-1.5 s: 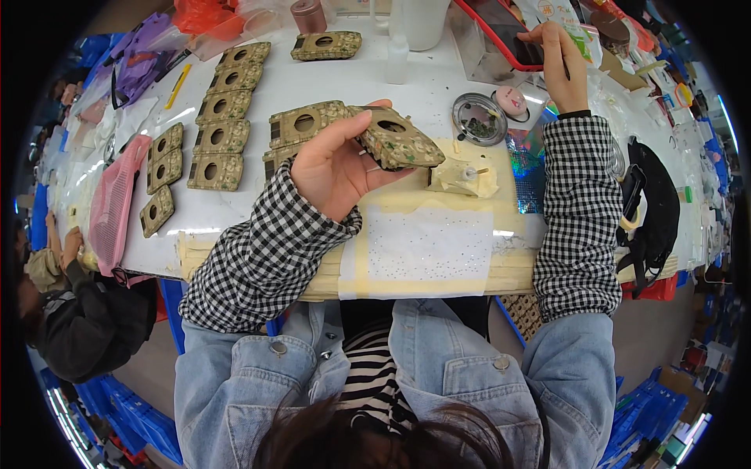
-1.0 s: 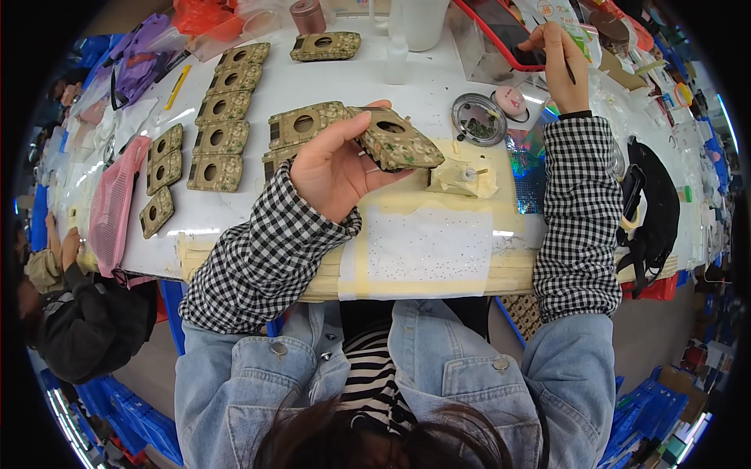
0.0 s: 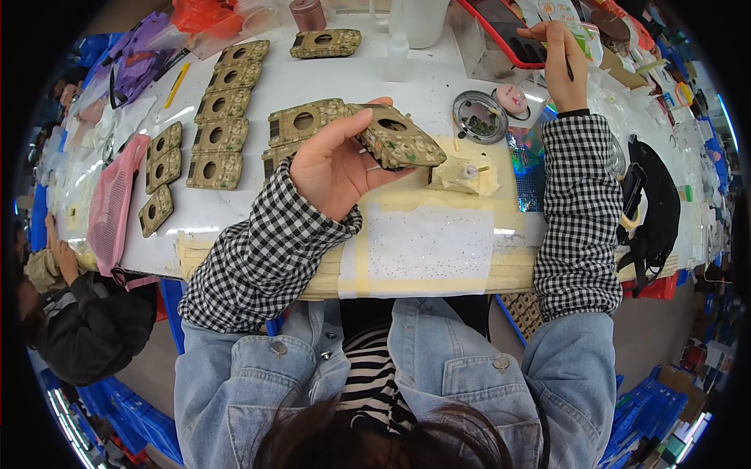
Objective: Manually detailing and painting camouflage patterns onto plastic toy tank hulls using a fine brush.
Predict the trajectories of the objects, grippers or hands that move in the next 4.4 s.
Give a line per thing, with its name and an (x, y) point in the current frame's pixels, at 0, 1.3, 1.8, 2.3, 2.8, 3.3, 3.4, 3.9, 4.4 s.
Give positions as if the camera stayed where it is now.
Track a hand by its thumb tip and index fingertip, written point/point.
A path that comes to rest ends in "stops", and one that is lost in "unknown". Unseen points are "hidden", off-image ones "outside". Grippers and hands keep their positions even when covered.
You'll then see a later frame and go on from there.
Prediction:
right hand: (554, 26)/(532, 29) (553, 27)/(530, 33) (554, 27)/(532, 32) (570, 28)/(542, 31) (553, 26)/(527, 32) (557, 28)/(534, 34) (560, 28)/(536, 35) (566, 28)/(540, 32) (558, 27)/(533, 30)

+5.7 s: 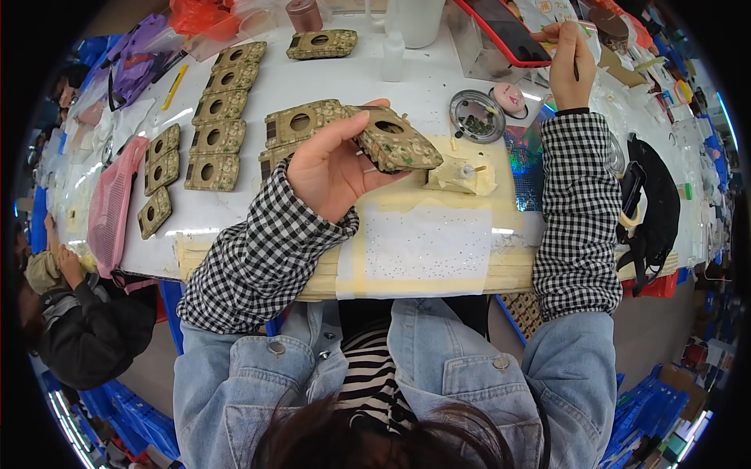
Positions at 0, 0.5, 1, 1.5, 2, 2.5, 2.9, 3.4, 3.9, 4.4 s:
black tweezers: (575, 64) (570, 64) (562, 68) (563, 66) (563, 66) (572, 54) (562, 28) (557, 32) (589, 38) (663, 197)
right hand: (569, 26)/(545, 29) (561, 27)/(536, 30) (549, 25)/(522, 28) (547, 24)/(524, 30) (549, 25)/(527, 31) (564, 19)/(543, 22) (543, 1)/(531, 11) (541, 5)/(526, 12) (572, 6)/(549, 9) (686, 209)/(643, 168)

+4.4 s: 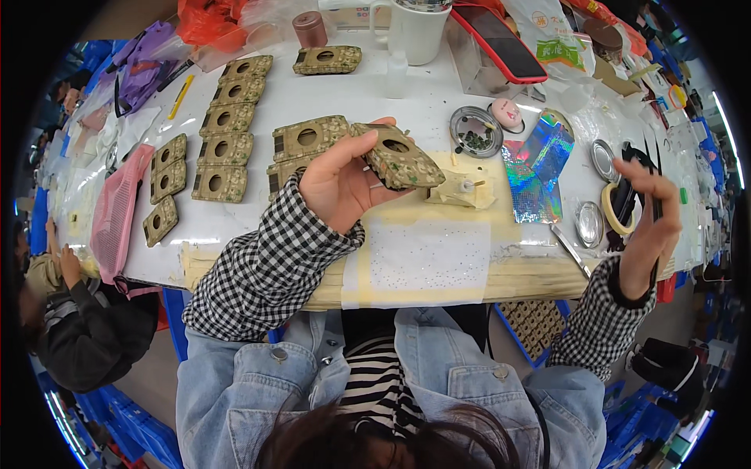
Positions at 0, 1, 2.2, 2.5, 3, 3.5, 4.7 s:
camouflage toy tank hull: (399, 156) (398, 153) (393, 149) (393, 151) (403, 161) (414, 172) (411, 171)
black tweezers: (655, 205) (559, 310) (546, 238) (511, 217) (550, 230) (504, 208) (545, 215)
thin applicator with tan handle: (478, 183) (478, 183) (478, 183) (477, 182) (498, 186) (450, 178) (501, 177)
left hand: (366, 131)/(395, 126) (369, 130)/(401, 121) (361, 126)/(398, 121) (360, 128)/(398, 125) (369, 133)/(407, 129) (380, 141)/(417, 138) (378, 140)/(414, 135)
right hand: (677, 215)/(636, 179) (546, 318)/(554, 294) (526, 204)/(526, 198) (488, 186)/(495, 177) (510, 189)/(520, 181) (463, 175)/(465, 166) (529, 176)/(521, 172)

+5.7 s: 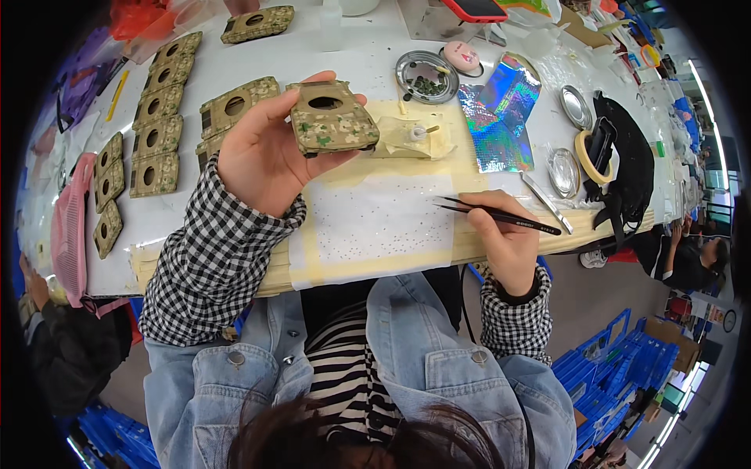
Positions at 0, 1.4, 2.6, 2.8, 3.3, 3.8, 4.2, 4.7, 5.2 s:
camouflage toy tank hull: hidden (332, 118) (334, 119) (335, 119) (346, 124) stops
black tweezers: (499, 215) (499, 205) (515, 203) (522, 196) (470, 141) (452, 139) stops
right hand: (471, 211)/(470, 195) (473, 195)/(462, 194) (499, 186)/(478, 187) (514, 178)/(489, 177) (417, 132)/(398, 115) (398, 133)/(384, 118) stops

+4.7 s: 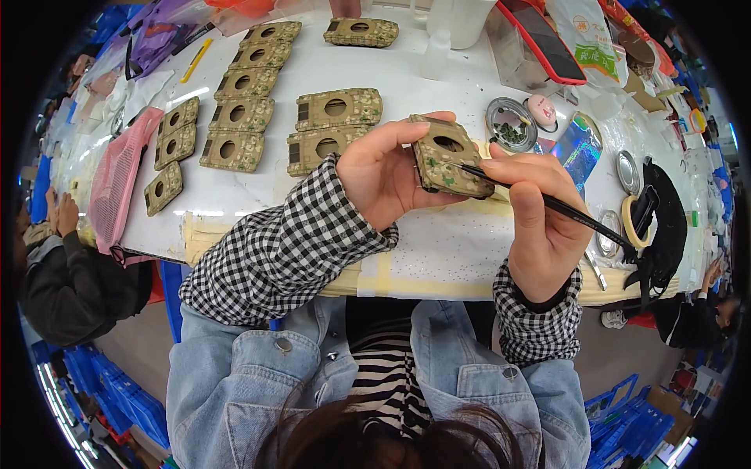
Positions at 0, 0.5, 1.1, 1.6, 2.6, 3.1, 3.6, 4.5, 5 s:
black tweezers: (547, 199) (547, 202) (547, 205) (547, 205) (546, 206) (547, 206) (566, 204) (570, 214) (554, 208)
thin applicator with tan handle: hidden hidden hidden hidden hidden hidden hidden (526, 178) (495, 169)

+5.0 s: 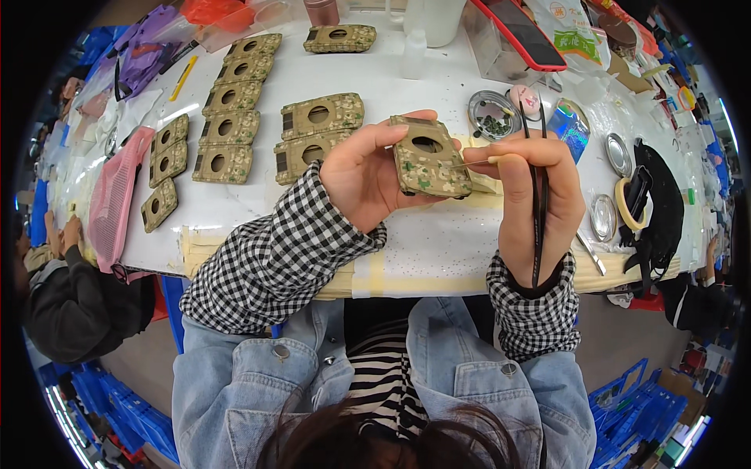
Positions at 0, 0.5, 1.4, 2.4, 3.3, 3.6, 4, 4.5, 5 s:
camouflage toy tank hull: (429, 156) (431, 157) (426, 155) (415, 147) hidden hidden (420, 149) (427, 155) (428, 154)
black tweezers: (539, 193) (536, 191) (579, 201) (544, 251) (540, 250) (542, 251) (573, 220) (539, 187) (539, 194)
thin applicator with tan handle: (479, 162) (477, 159) (532, 159) (496, 166) (496, 166) (496, 166) (496, 166) hidden hidden
left hand: (396, 124)/(437, 122) (398, 123)/(437, 122) (396, 121)/(435, 118) (382, 118)/(425, 110) unknown
right hand: (500, 155)/(498, 151) (498, 154)/(494, 151) (553, 156)/(549, 153) (522, 245)/(517, 242) (516, 242)/(513, 243) (521, 242)/(515, 243) (562, 209)/(549, 204) (512, 174)/(500, 169) (494, 178)/(490, 168)

